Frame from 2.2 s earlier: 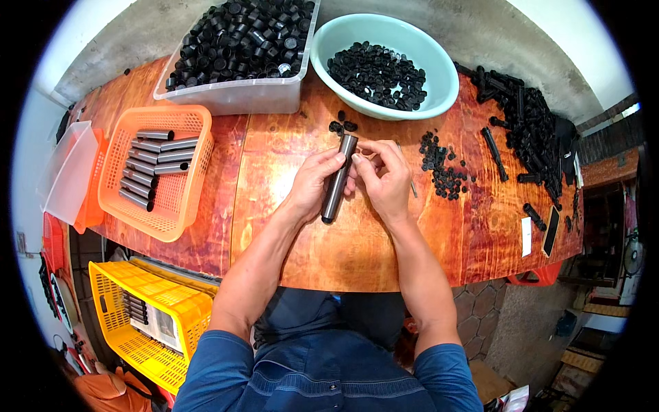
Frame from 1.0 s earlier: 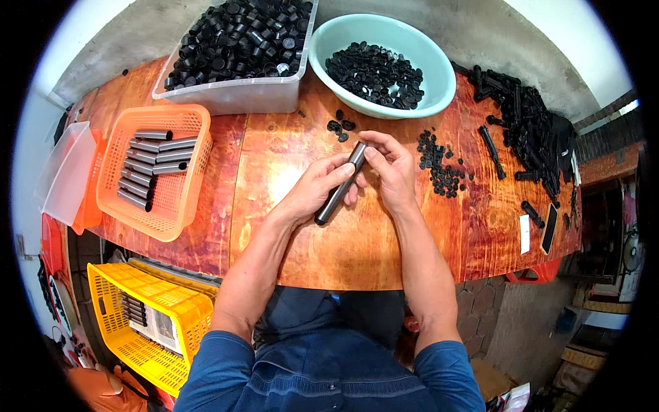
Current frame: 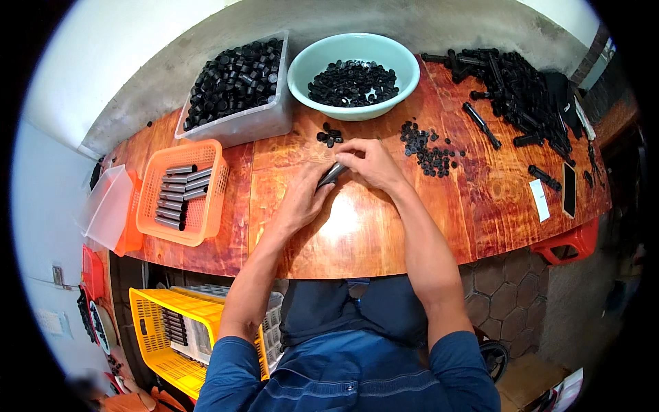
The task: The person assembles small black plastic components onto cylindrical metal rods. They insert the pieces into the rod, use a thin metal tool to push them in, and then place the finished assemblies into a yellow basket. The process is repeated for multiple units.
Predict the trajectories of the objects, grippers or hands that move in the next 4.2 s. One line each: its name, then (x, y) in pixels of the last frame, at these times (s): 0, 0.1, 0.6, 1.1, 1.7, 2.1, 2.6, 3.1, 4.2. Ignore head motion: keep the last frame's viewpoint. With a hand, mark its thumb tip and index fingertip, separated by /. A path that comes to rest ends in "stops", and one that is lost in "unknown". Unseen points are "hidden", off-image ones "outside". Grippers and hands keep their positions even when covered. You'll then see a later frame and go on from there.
gray metal tube with black end: (331, 176) (330, 178) (331, 182) (334, 181) (337, 189) (339, 175) (236, 265) (198, 326) (238, 329)
left hand: (331, 186)/(333, 162) (332, 186)/(334, 163) (336, 190)/(335, 170) (338, 189)/(337, 173) (343, 195)/(341, 181) (339, 182)/(338, 165) (224, 251)/(235, 244) (187, 320)/(182, 321) (228, 325)/(228, 326)
right hand: (340, 159)/(338, 158) (340, 162)/(337, 158) (346, 174)/(343, 168) (333, 145)/(341, 151) (334, 151)/(341, 154) (347, 127)/(349, 143) (360, 117)/(359, 130) (361, 111)/(367, 125) (361, 113)/(367, 125)

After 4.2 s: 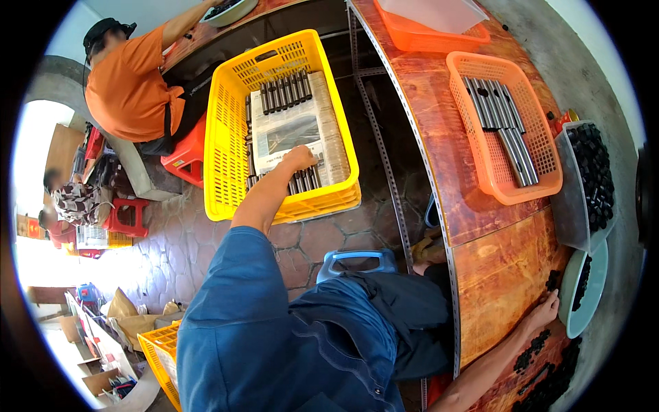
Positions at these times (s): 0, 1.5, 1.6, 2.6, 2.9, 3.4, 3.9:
gray metal tube with side hole: (512, 159) (512, 159) (512, 159) (556, 253) (544, 281) (541, 276) (542, 275)
left hand: (316, 163)/(311, 160) (501, 149)/(509, 147) (498, 146)/(506, 144) (561, 253)/(560, 244) (555, 268)/(552, 283) (552, 263)/(552, 273) (553, 263)/(553, 272)
right hand: (558, 291)/(548, 293) (551, 286)/(541, 288) (551, 285)/(541, 287) (553, 289)/(543, 289) (554, 293)/(543, 292) (557, 319)/(547, 315) (538, 369)/(539, 371)

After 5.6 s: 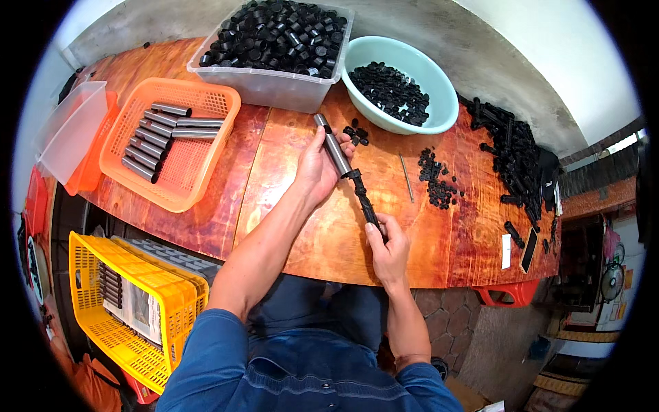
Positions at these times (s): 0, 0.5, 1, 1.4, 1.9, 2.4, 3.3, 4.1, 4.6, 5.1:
gray metal tube with side hole: (333, 145) (331, 144) (337, 148) (344, 147) (377, 131) (405, 145) (405, 152) (402, 154) (362, 118) (292, 147)
long black plastic insert: (368, 207) (359, 201) (359, 203) (358, 205) (378, 198) (373, 209) (365, 206) (363, 206) (363, 185) (335, 184)
left hand: (318, 127)/(336, 131) (316, 125)/(332, 131) (325, 128)/(340, 134) (333, 133)/(352, 134) (389, 192)/(387, 153) (392, 205)/(404, 179) (383, 185)/(390, 192) (378, 185)/(388, 187) (362, 156)/(370, 151) (250, 121)/(284, 120)
right hand: (369, 224)/(371, 218) (363, 220)/(362, 216) (358, 214)/(359, 210) (357, 217)/(360, 214) (369, 207)/(377, 199) (423, 151)/(418, 141) (406, 151)/(398, 151) (402, 153)/(394, 154) (378, 167)/(383, 149) (340, 191)/(338, 182)

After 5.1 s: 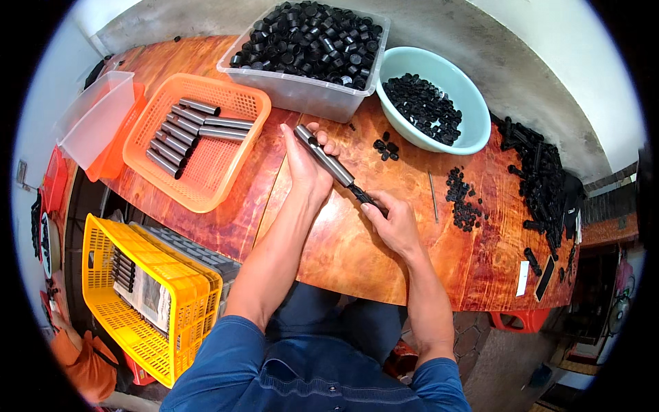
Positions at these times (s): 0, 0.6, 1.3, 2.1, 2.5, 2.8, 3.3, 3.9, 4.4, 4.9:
gray metal tube with side hole: (323, 156) (334, 161) (354, 173) (340, 151) (340, 152) (346, 164) (360, 185) (368, 194) (369, 183) (365, 183)
long black plastic insert: (364, 198) (369, 198) (371, 199) (364, 177) (364, 178) (362, 185) (373, 206) (373, 203) (373, 193) (365, 193)
left hand: (282, 125)/(317, 127) (290, 130)/(320, 138) (318, 135)/(344, 145) (314, 124)/(327, 126) (321, 125)/(326, 131) (319, 128)/(335, 138) (336, 142)/(350, 156) (351, 151)/(364, 166) (346, 145)/(369, 156) (353, 142)/(378, 155)
right hand: (367, 205)/(366, 196) (417, 189)/(406, 162) (413, 182)/(404, 164) (378, 190)/(374, 181) (382, 187)/(372, 181) (410, 180)/(390, 174) (421, 182)/(397, 171) (426, 182)/(399, 171) (419, 180)/(395, 165) (405, 178)/(391, 174)

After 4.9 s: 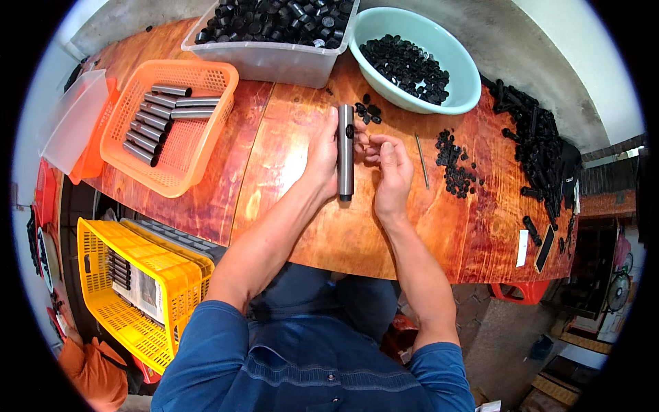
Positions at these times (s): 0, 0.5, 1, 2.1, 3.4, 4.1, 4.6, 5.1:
gray metal tube with side hole: (346, 150) (348, 155) (367, 172) (380, 160) (390, 133) (380, 133) (383, 133) (377, 135)
long black plastic insert: (346, 161) (346, 166) (362, 179) hidden hidden hidden hidden hidden
left hand: (329, 107)/(357, 120) (337, 110)/(364, 112) (363, 123)/(378, 140) (388, 176)/(387, 165) (294, 45)/(301, 34) (301, 42)/(309, 32) (302, 39)/(305, 33) (333, 84)/(342, 75)
right hand: (387, 141)/(373, 138) (377, 148)/(379, 142) (387, 149)/(385, 138) (367, 167)/(381, 146) (382, 143)/(399, 120) (374, 142)/(389, 122) (375, 144)/(390, 121) (370, 150)/(381, 127)

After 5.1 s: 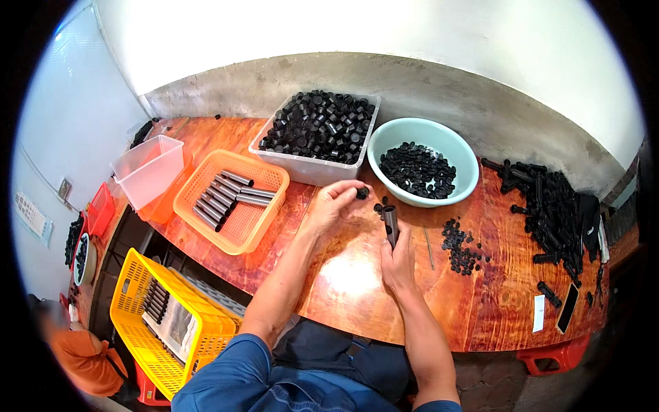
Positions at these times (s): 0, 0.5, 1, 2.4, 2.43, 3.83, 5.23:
gray metal tube with side hole: (391, 228) (378, 236) (377, 236) (376, 240) (375, 240) (369, 226) (376, 234)
long black plastic insert: hidden hidden hidden (374, 249) (373, 249) (369, 235) (375, 242)
round black plastic cap: (362, 193) (366, 212) (366, 215) (379, 207) (379, 207) (369, 195) (381, 202)
left hand: (356, 189)/(363, 182) (363, 215)/(368, 204) (361, 205)/(374, 209) (368, 209)/(386, 208) (369, 209)/(386, 209) (361, 205)/(372, 202) (368, 211)/(379, 208)
right hand: (386, 240)/(395, 221) (377, 248)/(385, 229) (378, 248)/(386, 228) (375, 245)/(376, 231) (374, 245)/(376, 231) (396, 238)/(398, 231) (391, 238)/(395, 228)

